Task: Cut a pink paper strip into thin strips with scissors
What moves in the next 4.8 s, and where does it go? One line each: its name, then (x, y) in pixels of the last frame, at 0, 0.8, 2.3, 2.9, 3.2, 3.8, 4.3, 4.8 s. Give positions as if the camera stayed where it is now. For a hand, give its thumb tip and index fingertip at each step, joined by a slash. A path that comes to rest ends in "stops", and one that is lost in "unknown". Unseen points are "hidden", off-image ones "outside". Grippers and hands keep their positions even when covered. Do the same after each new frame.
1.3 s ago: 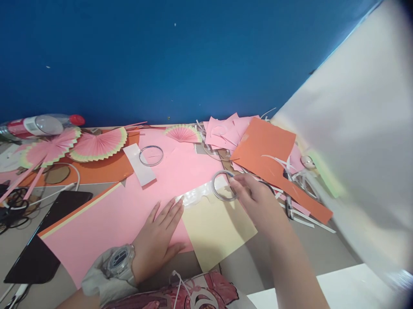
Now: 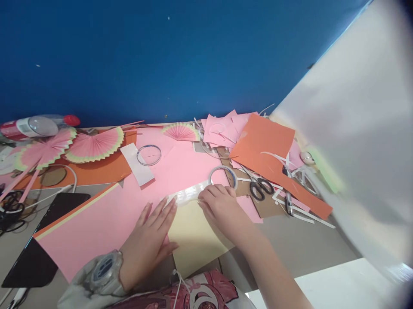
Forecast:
pale yellow paper sheet: (197, 232) (193, 226) (193, 227) (193, 229) (195, 230) (197, 229) (198, 228) (191, 224)
left hand: (174, 238)/(177, 207) (182, 246)/(176, 208) (182, 244)/(176, 208) (169, 247)/(169, 212) (189, 233)/(188, 199) (195, 231)/(190, 195) (195, 232)/(190, 195) (183, 228)/(180, 193)
right hand: (204, 200)/(202, 203) (193, 199)/(201, 200) (195, 198)/(201, 201) (196, 197)/(199, 200) (195, 197)/(199, 200) (200, 194)/(203, 195) (213, 184)/(212, 187) (219, 186)/(216, 188)

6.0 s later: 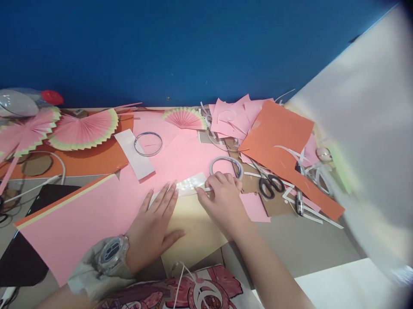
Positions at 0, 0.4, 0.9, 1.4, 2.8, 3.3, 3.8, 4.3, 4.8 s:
right hand: (200, 187)/(208, 192) (201, 186)/(206, 189) (202, 187)/(207, 189) (201, 186)/(207, 189) (201, 185)/(205, 188) (200, 185)/(204, 188) (202, 186)/(204, 187) (206, 183)/(205, 188) (208, 182)/(203, 181)

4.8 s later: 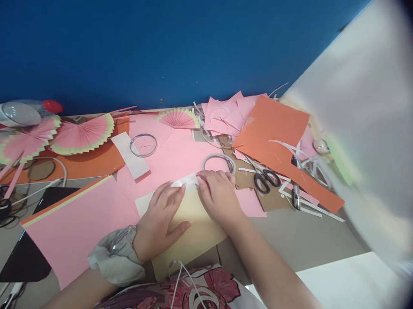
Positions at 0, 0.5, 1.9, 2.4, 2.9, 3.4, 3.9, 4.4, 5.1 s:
left hand: (188, 220)/(185, 188) (190, 222)/(187, 192) (198, 224)/(192, 190) (197, 223)/(194, 190) (198, 223)/(195, 191) (197, 224)/(195, 191) (197, 224)/(193, 190) (193, 224)/(188, 190) (170, 207)/(173, 188)
right hand: (201, 179)/(197, 179) (201, 187)/(199, 184) (202, 185)/(200, 186) (203, 186)/(200, 186) (203, 186)/(200, 187) (203, 185)/(200, 186) (203, 183)/(202, 175) (199, 184)/(196, 176) (221, 173)/(215, 168)

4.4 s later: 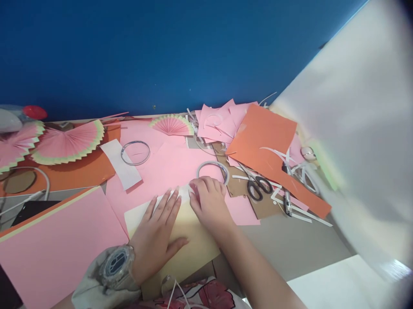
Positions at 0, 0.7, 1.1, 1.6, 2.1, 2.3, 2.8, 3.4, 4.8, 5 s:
pale yellow paper sheet: (172, 239) (172, 246) (180, 249) (183, 255) (185, 256) (185, 256) (186, 256) (178, 256) (187, 238) (184, 236)
thin white tape roll: (213, 176) (209, 176) (211, 175) (212, 178) (212, 181) (212, 182) (214, 184) (209, 183) (186, 170) (186, 170)
black-handled scissors: (256, 183) (256, 183) (256, 183) (256, 183) (256, 183) (256, 183) (256, 183) (256, 183) (272, 203) (238, 201)
left hand: (188, 235)/(182, 199) (163, 219)/(167, 198) (190, 206)/(183, 196) (194, 210)/(186, 206) (193, 211)/(191, 209) (193, 211)/(193, 207) (192, 210)/(193, 206) (191, 212)/(190, 209) (191, 197)/(187, 200) (189, 201)/(183, 203)
right hand: (193, 192)/(190, 185) (215, 182)/(209, 176) (215, 195)/(209, 192) (214, 194)/(213, 194) (215, 196)/(216, 198) (216, 197)/(216, 200) (219, 198)/(215, 199) (215, 197)/(212, 200) (271, 217)/(268, 222) (251, 211)/(237, 208)

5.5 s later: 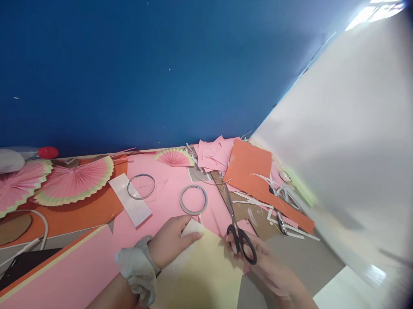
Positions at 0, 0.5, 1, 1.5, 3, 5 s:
black-handled scissors: (237, 232) (244, 246) (240, 244) (233, 241) (230, 240) (258, 221)
left hand: (201, 232)/(195, 236) (203, 230)/(199, 236) (203, 226)/(202, 232) (202, 226)/(199, 239) (201, 226)/(200, 241) (204, 231)/(206, 231)
right hand: (246, 247)/(233, 245) (253, 261)/(259, 262) (249, 250)/(245, 264) (239, 247)/(237, 262) (228, 245)/(237, 258) (258, 222)/(262, 227)

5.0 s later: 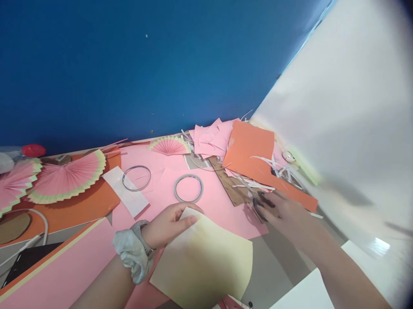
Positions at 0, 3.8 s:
pale yellow paper sheet: (203, 259) (209, 286)
black-handled scissors: (257, 203) (255, 217)
left hand: (199, 217)/(203, 217) (211, 241)/(199, 256)
right hand: (258, 204)/(262, 209) (255, 222)/(259, 235)

